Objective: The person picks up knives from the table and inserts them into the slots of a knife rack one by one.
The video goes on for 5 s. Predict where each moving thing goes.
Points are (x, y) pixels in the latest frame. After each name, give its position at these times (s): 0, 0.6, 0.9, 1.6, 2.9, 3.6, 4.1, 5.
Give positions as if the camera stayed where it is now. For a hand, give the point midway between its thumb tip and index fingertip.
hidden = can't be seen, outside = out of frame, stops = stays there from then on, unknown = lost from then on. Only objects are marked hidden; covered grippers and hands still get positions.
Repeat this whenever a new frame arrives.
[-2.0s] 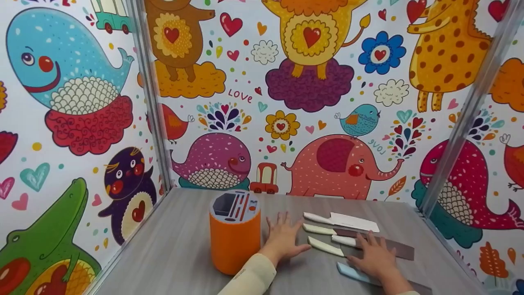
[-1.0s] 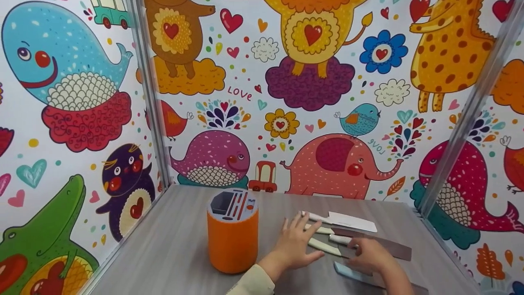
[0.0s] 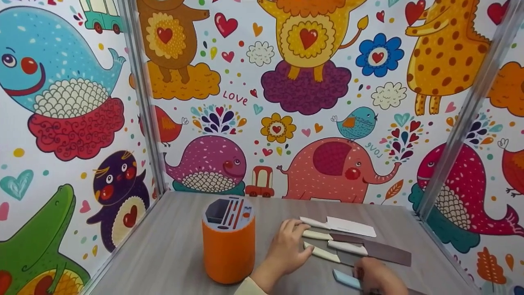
knife with light blue handle: (370, 288) (362, 276) (356, 268) (332, 255) (311, 254) (305, 245) (277, 211) (239, 172)
left hand: (312, 241) (315, 239) (318, 239) (327, 244) (322, 238) (314, 225) (285, 185) (239, 138)
right hand: (362, 290) (355, 276) (346, 265) (328, 253) (314, 252) (314, 232) (296, 226) (244, 239)

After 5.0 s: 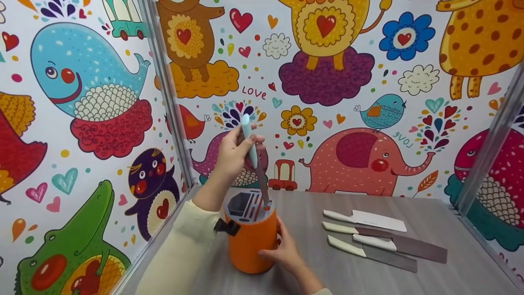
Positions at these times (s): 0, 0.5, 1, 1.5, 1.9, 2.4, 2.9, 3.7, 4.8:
knife with light blue handle: (256, 166) (247, 161) (244, 166) (248, 180) (249, 188) (249, 194) stops
left hand: (256, 134) (246, 128) (245, 134) (251, 151) (255, 166) (254, 176) (253, 177) (243, 182) (237, 218)

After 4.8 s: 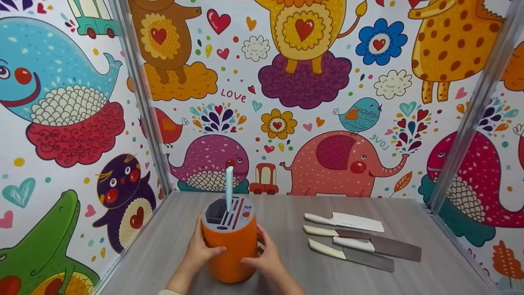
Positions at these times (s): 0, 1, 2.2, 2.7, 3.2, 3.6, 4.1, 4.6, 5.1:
broad knife with cream handle: (350, 256) (350, 256) (350, 256) (349, 255) (350, 258) (351, 259) (345, 255) (333, 241) (312, 235)
left hand: (216, 226) (218, 228) (218, 228) (218, 228) (218, 227) (219, 227) (218, 227) (218, 227) (203, 215)
right hand: (247, 238) (294, 239) (322, 251) (325, 253) (325, 255) (325, 255) (327, 249) (321, 231) (307, 223)

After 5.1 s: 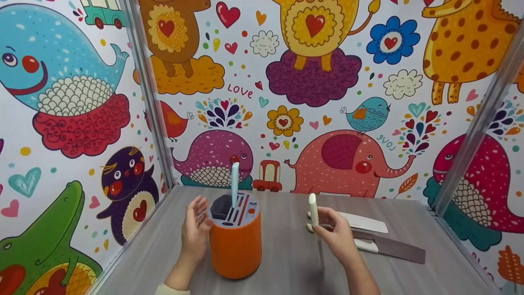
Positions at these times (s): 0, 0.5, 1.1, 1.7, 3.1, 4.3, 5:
broad knife with cream handle: (318, 234) (280, 250) (260, 262) (258, 263) (242, 203) (228, 164) (224, 173)
left hand: (207, 210) (226, 221) (258, 234) (264, 242) (245, 178) (229, 132) (226, 143)
right hand: (312, 222) (276, 235) (256, 248) (256, 248) (255, 232) (251, 233) (251, 233)

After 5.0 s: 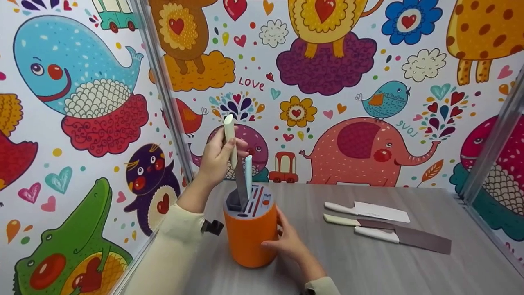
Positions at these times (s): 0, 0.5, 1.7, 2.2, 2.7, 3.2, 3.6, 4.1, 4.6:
broad knife with cream handle: (237, 166) (240, 176) (243, 199) stops
left hand: (237, 137) (243, 146) (248, 176) (248, 183) (237, 184) (222, 204) (238, 213) stops

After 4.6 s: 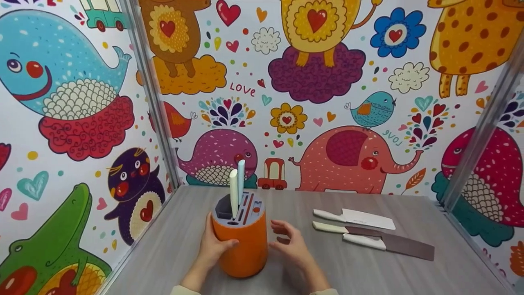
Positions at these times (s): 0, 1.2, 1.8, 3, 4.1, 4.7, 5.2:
dark-bladed cleaver with white handle: (388, 244) (389, 244) (387, 248) (367, 231) (306, 240) (279, 255) (264, 265)
left hand: (228, 223) (225, 222) (226, 222) (227, 223) (219, 223) (254, 235) (264, 239)
right hand: (270, 232) (358, 245) (364, 249) (358, 212) (302, 223) (275, 238) (258, 250)

